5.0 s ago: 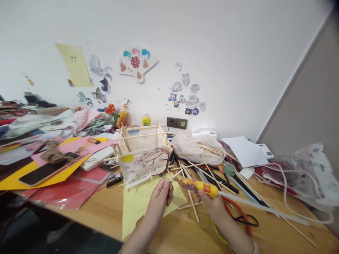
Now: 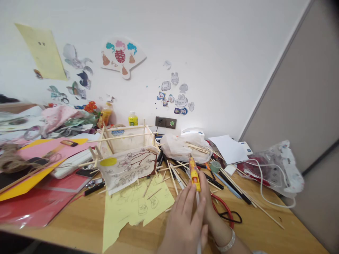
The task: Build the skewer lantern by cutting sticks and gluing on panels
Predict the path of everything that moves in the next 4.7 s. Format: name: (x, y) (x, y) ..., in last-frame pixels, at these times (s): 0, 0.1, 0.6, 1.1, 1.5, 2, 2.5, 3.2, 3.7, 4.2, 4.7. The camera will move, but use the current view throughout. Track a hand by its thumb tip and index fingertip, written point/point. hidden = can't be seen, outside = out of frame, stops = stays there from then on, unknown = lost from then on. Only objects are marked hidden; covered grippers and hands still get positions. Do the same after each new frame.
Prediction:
yellow hot glue gun: (194, 174) (193, 176) (191, 176) (193, 174) (188, 176) (189, 176) (188, 178) (187, 185) (182, 191) stops
short wooden stick: (154, 193) (154, 193) (154, 193) (154, 193) (154, 193) (153, 194) (153, 196) (148, 191) (153, 187) stops
left hand: (199, 219)/(204, 196) (194, 221)/(202, 196) (188, 222)/(199, 198) (189, 211)/(196, 193) (194, 217)/(197, 192) (145, 199)/(146, 206) (146, 198)/(148, 203) (148, 193)/(147, 198) (151, 191)/(149, 196) stops
right hand: (193, 177)/(190, 179) (193, 178)/(190, 179) (192, 179)/(191, 180) (192, 179)/(192, 180) (189, 182)/(188, 182) (186, 181)/(186, 177) (186, 181)/(185, 180) (179, 188)/(179, 186) (179, 194)/(175, 196) (179, 195)/(176, 198) (180, 191)/(176, 191)

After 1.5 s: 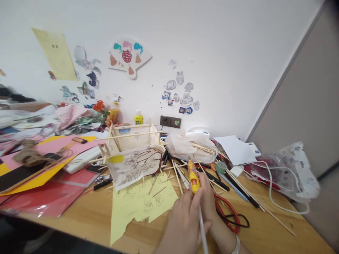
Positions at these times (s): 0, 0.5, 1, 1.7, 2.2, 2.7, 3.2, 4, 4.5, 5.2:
yellow hot glue gun: (193, 176) (193, 175) (193, 177) (191, 184) (187, 190) (188, 191) (188, 189) (191, 187) (192, 185) (195, 182)
short wooden stick: (158, 192) (158, 192) (158, 193) (154, 189) (159, 185) (159, 185) (159, 184) (159, 184) (158, 184) (146, 183)
left hand: (199, 216)/(202, 192) (150, 196)/(151, 203) (151, 195)/(153, 200) (153, 190)/(152, 195) (157, 188)/(154, 193) (158, 188)/(155, 193) (157, 188)/(155, 193) (156, 188)/(154, 194) (155, 188)/(153, 193) (143, 189)/(140, 192)
right hand: (194, 181)/(193, 181) (191, 180)/(191, 176) (190, 180)/(190, 179) (184, 186)/(184, 184) (184, 193)/(180, 195) (184, 194)/(181, 196) (185, 190)/(181, 190) (187, 188)/(184, 188) (189, 186)/(184, 186) (189, 182)/(190, 189)

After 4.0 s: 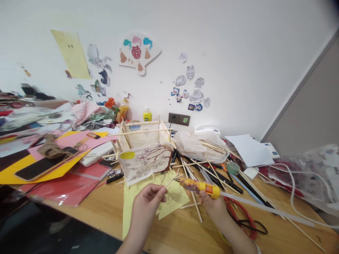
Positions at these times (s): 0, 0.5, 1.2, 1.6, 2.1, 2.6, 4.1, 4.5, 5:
yellow hot glue gun: (202, 187) (203, 185) (205, 182) stops
short wooden stick: (170, 183) (169, 182) (158, 181) (145, 180) (134, 169) (126, 160) (128, 157) stops
left hand: (166, 186)/(164, 191) (165, 186)/(163, 191) (154, 186)/(150, 189) (139, 187)/(136, 187) (125, 177)/(123, 177) (118, 168)/(118, 169) (117, 163)/(119, 166) stops
right hand: (198, 189)/(194, 187) (200, 186)/(195, 186) (200, 182)/(199, 189) (199, 182)/(201, 192) unknown

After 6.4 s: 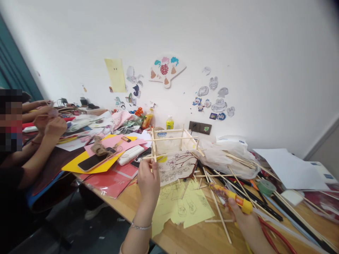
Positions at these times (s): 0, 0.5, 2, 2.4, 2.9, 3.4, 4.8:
yellow hot glue gun: (235, 198) (236, 198) (238, 196) (246, 192) (243, 193) stops
short wooden stick: (200, 188) (200, 188) (200, 188) (200, 188) (200, 188) (201, 183) (206, 197)
left hand: (154, 162)/(154, 165) (163, 158)/(155, 152) (155, 164)/(151, 161) (189, 192)/(191, 194) (192, 188)/(194, 191) (201, 193)/(200, 195) (199, 196)/(201, 197)
right hand: (228, 197)/(227, 205) (229, 196)/(228, 209) (231, 194)/(229, 205) (240, 188)/(230, 199) (238, 188)/(230, 199) (236, 190)/(228, 201) (239, 188)/(230, 198)

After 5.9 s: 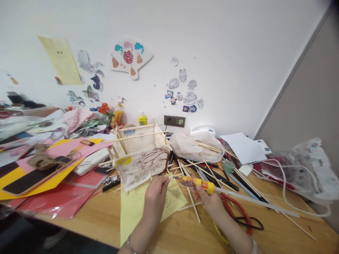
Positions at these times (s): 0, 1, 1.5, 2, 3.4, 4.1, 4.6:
yellow hot glue gun: (198, 183) (200, 183) (202, 183) (203, 182) (206, 181) stops
short wooden stick: (174, 178) (173, 177) (173, 176) (172, 175) (170, 174) (127, 192) (125, 187)
left hand: (168, 180)/(170, 180) (167, 180)/(169, 180) (166, 180)/(168, 180) (165, 180)/(168, 180) (164, 179)/(166, 180) (120, 195)/(119, 201) (120, 185)/(119, 194)
right hand: (196, 183)/(193, 189) (198, 182)/(193, 186) (197, 184)/(194, 187) (199, 181)/(197, 188) (201, 179)/(203, 191) (199, 178)/(198, 190) (200, 177)/(198, 190)

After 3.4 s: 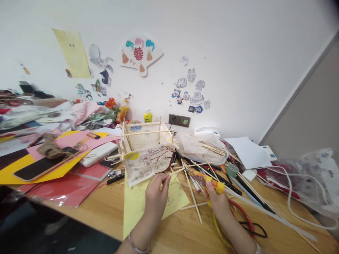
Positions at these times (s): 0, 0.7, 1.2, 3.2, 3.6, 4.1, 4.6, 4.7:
short wooden stick: (176, 172) (134, 186) (131, 181) stops
left hand: (168, 177)/(171, 178) (125, 188)/(124, 195) (125, 180)/(123, 187) (127, 181)/(128, 178) (129, 179)/(125, 173) (130, 177)/(124, 167) (133, 177)/(129, 170) (134, 176)/(130, 170)

